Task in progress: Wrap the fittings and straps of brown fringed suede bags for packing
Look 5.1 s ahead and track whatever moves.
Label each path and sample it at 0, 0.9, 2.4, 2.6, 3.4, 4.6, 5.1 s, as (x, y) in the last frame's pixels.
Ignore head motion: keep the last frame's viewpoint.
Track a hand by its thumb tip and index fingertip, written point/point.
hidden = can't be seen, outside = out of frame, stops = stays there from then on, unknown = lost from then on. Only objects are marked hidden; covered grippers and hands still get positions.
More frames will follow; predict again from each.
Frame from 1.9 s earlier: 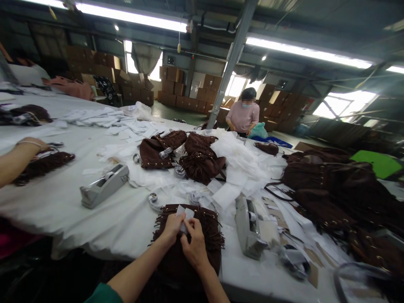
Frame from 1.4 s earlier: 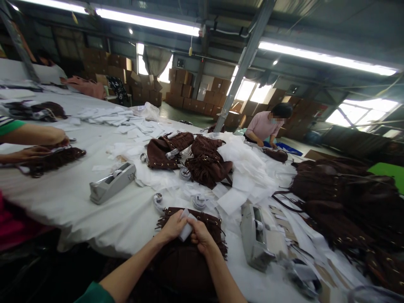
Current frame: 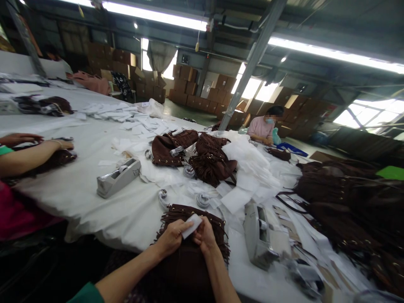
piece of clear tape: hidden hidden (277, 260) (261, 254) (199, 229) hidden hidden
left hand: (183, 231)/(195, 224) (198, 221)/(197, 229) (196, 234)/(194, 244) (196, 233)/(193, 243) (198, 234)/(196, 237) (191, 220)/(191, 226) (191, 224)/(192, 229)
right hand: (200, 213)/(193, 225) (200, 211)/(200, 226) (279, 260)/(275, 268) unknown

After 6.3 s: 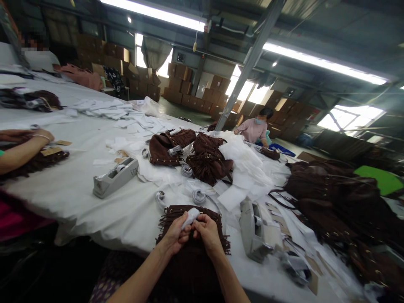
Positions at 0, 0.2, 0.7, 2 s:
white foam wrap: (191, 218) (190, 216) (187, 218) (193, 226)
left hand: (188, 210)/(191, 220) (187, 209)/(192, 219) (185, 211)/(190, 221) (179, 215)/(175, 215)
right hand: (193, 220)/(197, 219) (193, 217)/(197, 221) (194, 216)/(193, 211) (220, 229)/(219, 228)

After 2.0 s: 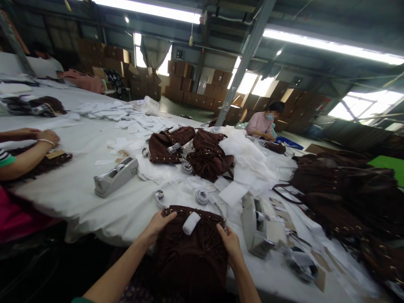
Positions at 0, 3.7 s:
brown fringed suede bag: (192, 251) (126, 135)
brown fringed suede bag: (207, 144) (145, 232)
left hand: (176, 212)/(174, 212) (147, 250)/(159, 243)
right hand: (219, 226)/(219, 225) (217, 173)/(217, 181)

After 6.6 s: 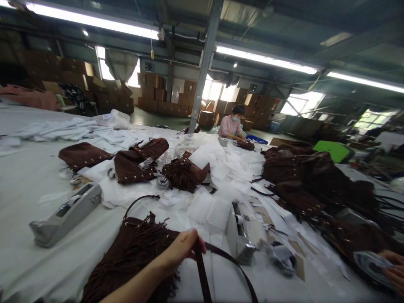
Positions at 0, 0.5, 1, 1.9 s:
brown fringed suede bag: (131, 263) (133, 267) (135, 271) (133, 273)
long clear plastic sleeve: hidden (176, 198) (158, 242) (185, 260)
left hand: (196, 222)/(200, 237) (171, 195)/(173, 196) (149, 253)/(148, 255) (183, 289)/outside

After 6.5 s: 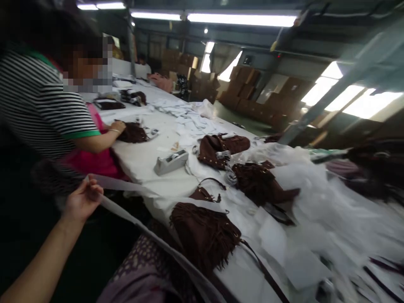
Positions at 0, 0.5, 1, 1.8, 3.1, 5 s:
brown fringed suede bag: hidden (200, 228) (201, 229) (201, 241) (204, 238) hidden
long clear plastic sleeve: (120, 206) (139, 263) (171, 269) (205, 205) (189, 213) hidden
left hand: (87, 182)/(92, 177) (131, 236)/(135, 233) (172, 254)/(167, 266) (206, 195)/(195, 202) (195, 206)/(193, 210) unknown

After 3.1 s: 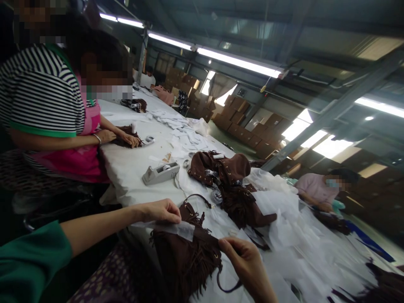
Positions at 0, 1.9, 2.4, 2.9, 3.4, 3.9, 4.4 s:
brown fringed suede bag: (186, 257) hidden (182, 246) (183, 250) (192, 262) (202, 256) (201, 254)
long clear plastic sleeve: (174, 228) hidden (117, 280) (162, 251) (177, 227) (185, 228) (193, 226)

